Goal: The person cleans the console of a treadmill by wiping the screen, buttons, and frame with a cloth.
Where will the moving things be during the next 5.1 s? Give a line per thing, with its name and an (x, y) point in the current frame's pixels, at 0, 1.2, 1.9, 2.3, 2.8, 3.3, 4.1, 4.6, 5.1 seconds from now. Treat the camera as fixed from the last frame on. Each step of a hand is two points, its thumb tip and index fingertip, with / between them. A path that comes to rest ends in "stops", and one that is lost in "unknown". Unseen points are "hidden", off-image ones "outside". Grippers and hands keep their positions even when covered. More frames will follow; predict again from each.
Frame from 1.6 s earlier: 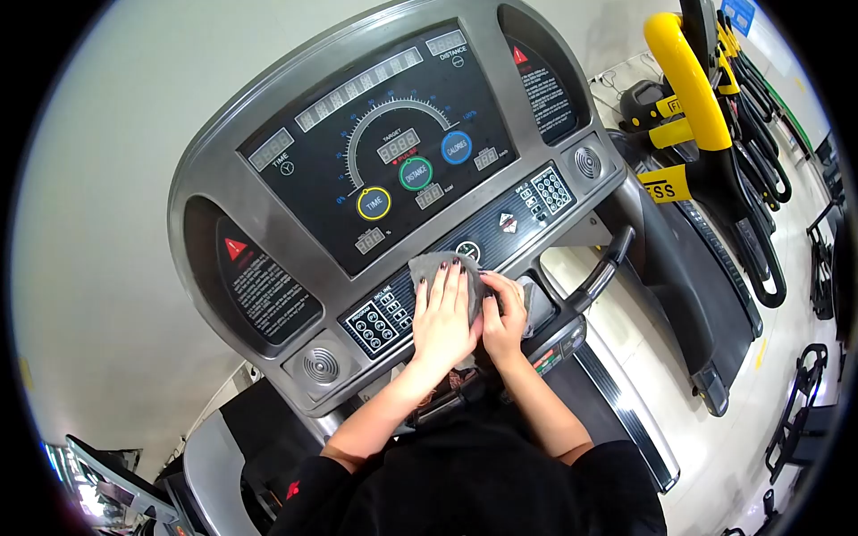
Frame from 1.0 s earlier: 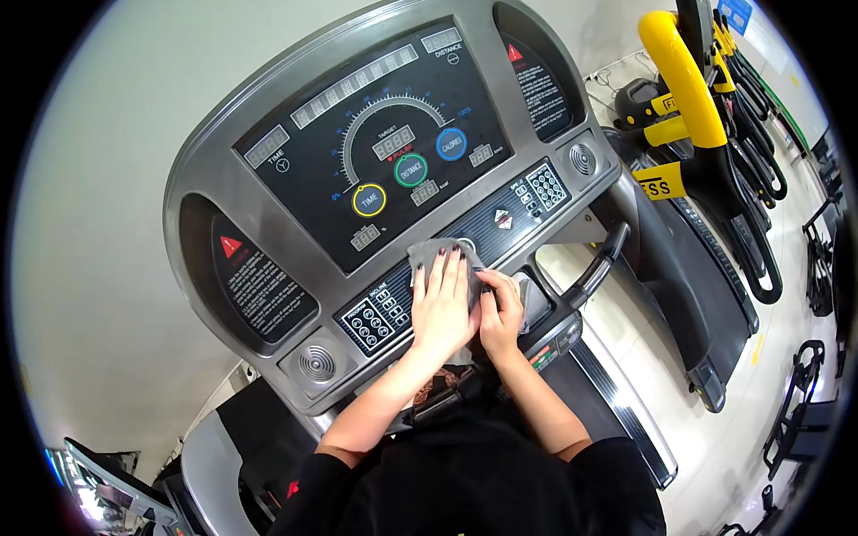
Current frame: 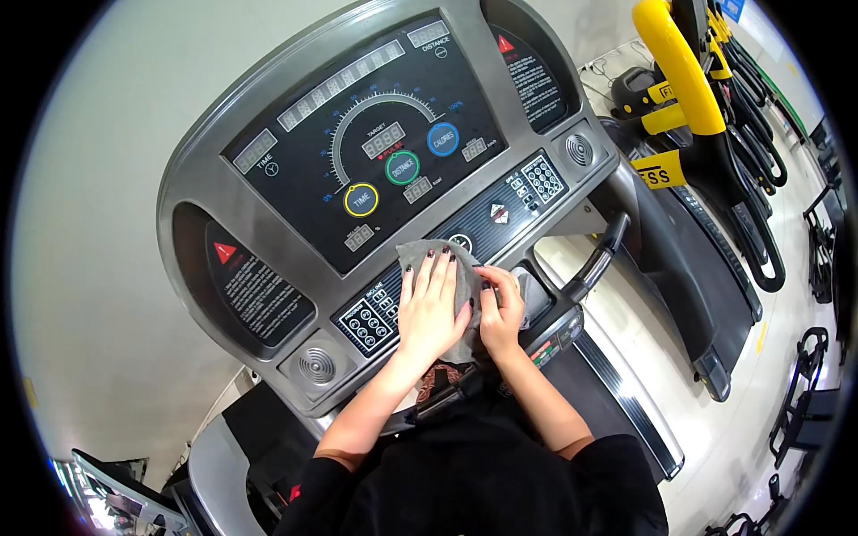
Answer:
gray cleaning cloth: (442, 277) (443, 295) (433, 313) (425, 298) (411, 335) (418, 320) (460, 334) (465, 326) (453, 326)
left hand: (466, 305)/(452, 260) (463, 336)/(453, 293) (447, 352)/(430, 311) (455, 330)/(431, 287) (410, 369)/(382, 332) (440, 351)/(415, 311) (371, 372)/(370, 364) (347, 365)/(344, 354) (343, 354)/(340, 343)
right hand: (485, 291)/(479, 271) (491, 289)/(485, 274) (486, 288)/(480, 275) (478, 291)/(471, 275) (474, 294)/(466, 278) (475, 293)/(468, 280) (395, 366)/(384, 331) (404, 316)/(394, 289) (395, 299)/(391, 286)

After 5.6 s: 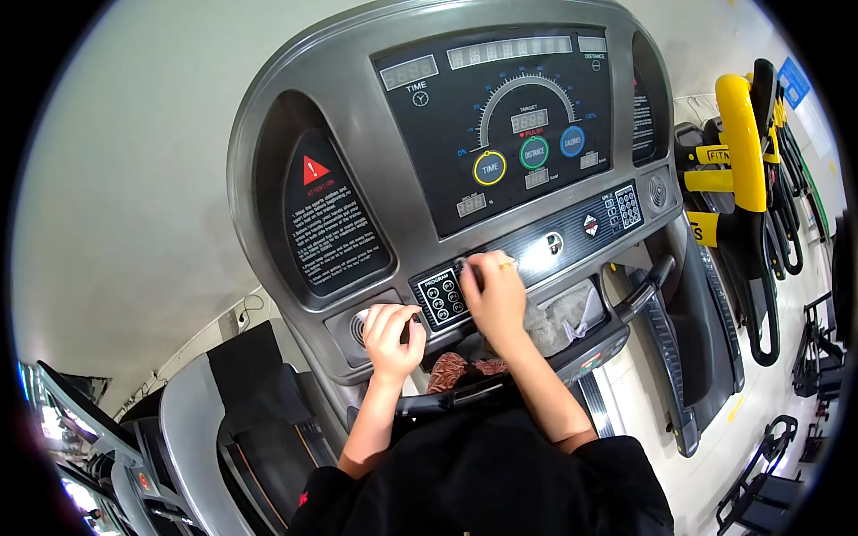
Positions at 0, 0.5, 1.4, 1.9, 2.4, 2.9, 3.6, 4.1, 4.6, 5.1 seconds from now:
right hand: (464, 269)/(471, 264) (461, 269)/(469, 263) (480, 275)/(484, 268) (468, 287)/(472, 280) (480, 286)/(486, 281) (489, 281)/(495, 275) (476, 281)/(481, 274) (462, 301)/(467, 295) (473, 303)/(479, 295) (464, 313)/(469, 304)

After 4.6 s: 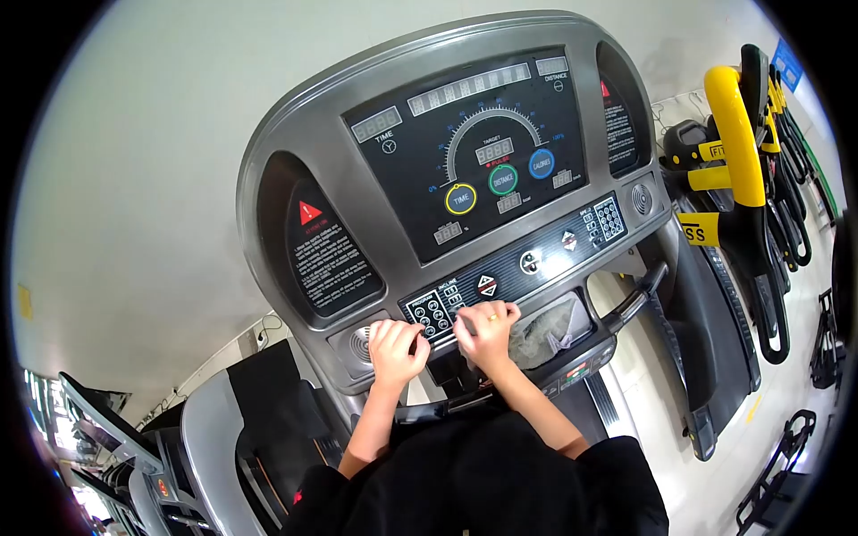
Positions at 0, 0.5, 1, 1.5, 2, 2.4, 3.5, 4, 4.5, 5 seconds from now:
gray cleaning cloth: (528, 338) (526, 335) (521, 341) (527, 346) (518, 347) (512, 349) (525, 348) (518, 350) (518, 352) (511, 351)
left hand: (420, 335)/(421, 329) (423, 335)/(420, 336) (411, 335)/(405, 342) (416, 336)/(411, 344) (414, 333)/(408, 342) (412, 334)/(408, 342) (414, 335)/(409, 345) (411, 334)/(407, 345) (410, 335)/(406, 345) (406, 335)/(401, 340)
right hand: (456, 320)/(460, 312) (448, 329)/(451, 321) (459, 322)/(460, 315) (471, 310)/(474, 304) (470, 308)/(472, 301) (467, 314)/(469, 308) (461, 333)/(463, 329) (442, 348)/(445, 342) (437, 353)/(436, 345) (428, 350)/(425, 344)

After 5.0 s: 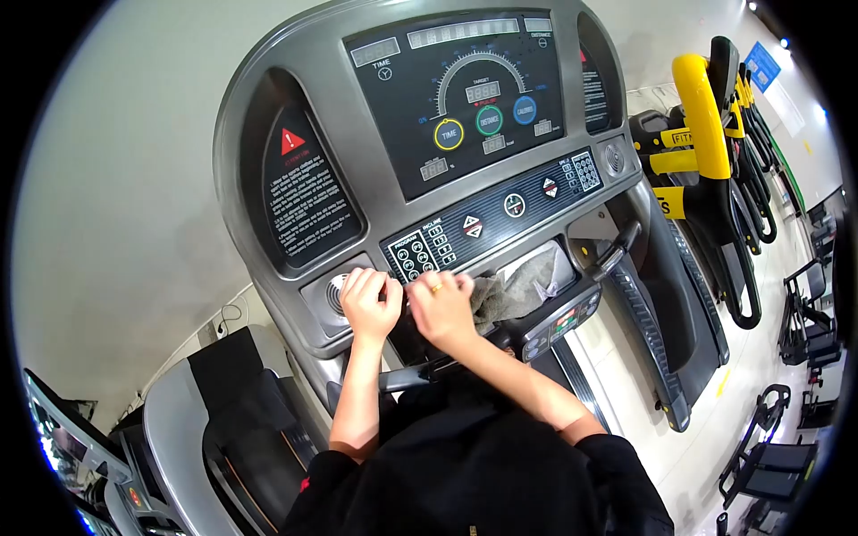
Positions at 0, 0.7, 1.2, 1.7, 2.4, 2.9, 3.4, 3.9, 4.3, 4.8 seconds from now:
gray cleaning cloth: (503, 292) (504, 290) (502, 287) (500, 286) (495, 292) (489, 297) (463, 307) (438, 290) (428, 292) (434, 304)
right hand: (412, 298)/(409, 289) (425, 264)/(424, 259) (428, 246)/(428, 239) (424, 235)/(423, 230) (402, 277)/(394, 273) (407, 284)/(401, 280) (364, 260)/(360, 254) (380, 305)/(363, 291) (365, 286)/(352, 273) (378, 335)/(373, 303)

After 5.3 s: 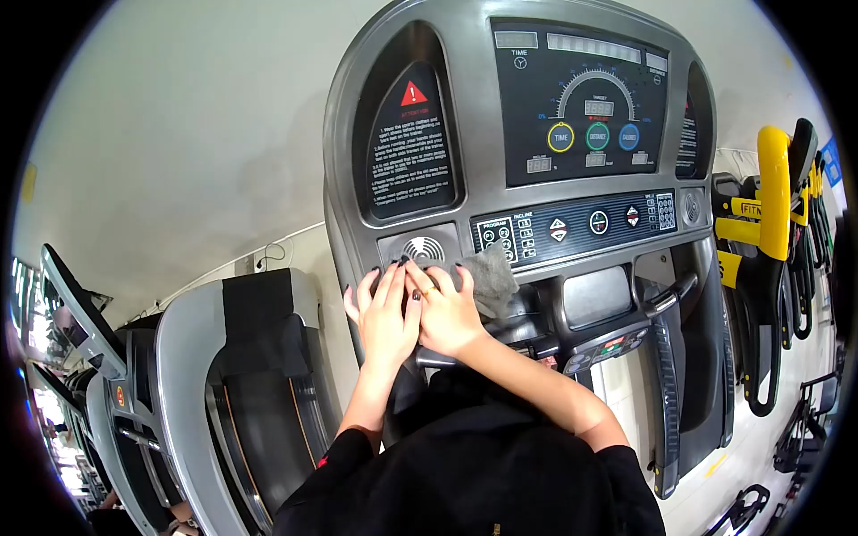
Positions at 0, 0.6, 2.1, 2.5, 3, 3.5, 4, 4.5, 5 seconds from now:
gray cleaning cloth: (469, 285) (442, 268) (443, 278) (436, 266) (432, 283) (428, 269) (424, 292) (452, 295) (459, 258)
left hand: (414, 297)/(402, 269) (435, 284)/(418, 249) (435, 315)/(420, 278) (444, 286)/(417, 249) (436, 314)/(417, 279) (447, 291)/(415, 255) (431, 317)/(401, 282) (472, 331)/(453, 288) (479, 280)/(456, 241)
right hand: (416, 318)/(406, 275) (421, 299)/(420, 256) (424, 330)/(417, 296) (448, 333)/(439, 316) (456, 330)/(448, 309) (486, 318)/(488, 286) stops

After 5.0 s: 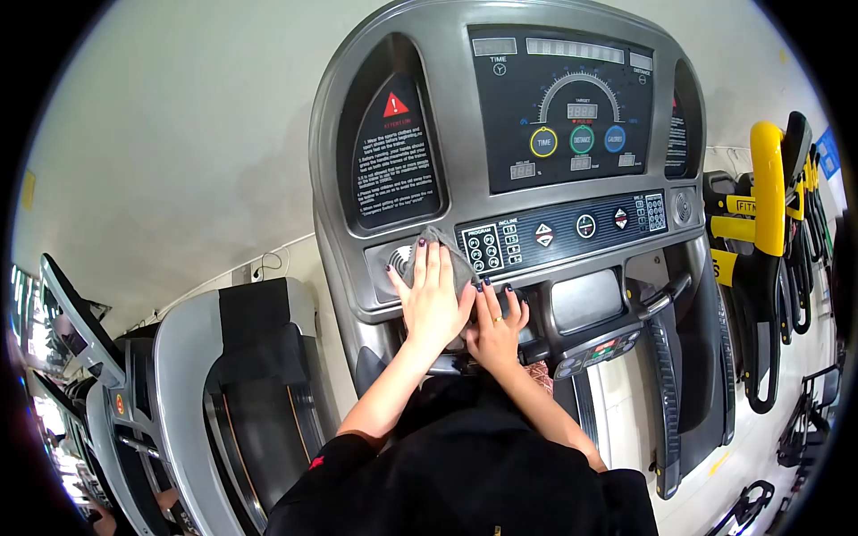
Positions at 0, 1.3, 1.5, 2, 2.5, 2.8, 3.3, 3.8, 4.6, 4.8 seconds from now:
gray cleaning cloth: (445, 265) (421, 310) (431, 299) (401, 309) (371, 299) (365, 293) (368, 306) (361, 309) (352, 280) (352, 274)
left hand: (465, 287)/(441, 249) (435, 321)/(413, 292) (457, 321)/(438, 288) (409, 325)/(381, 291) (392, 304)/(353, 280) (373, 279)/(337, 255) (369, 310)/(346, 282) (361, 303)/(347, 275) (337, 264)/(335, 234) (335, 251)/(325, 220)
right hand: (475, 328)/(479, 290) (474, 329)/(479, 290) (472, 328)/(478, 290) (476, 327)/(479, 290) (429, 337)/(418, 300) (408, 344)/(387, 312) (401, 353)/(377, 315) (392, 342)/(366, 305) (360, 314)/(349, 268) (353, 301)/(344, 253)

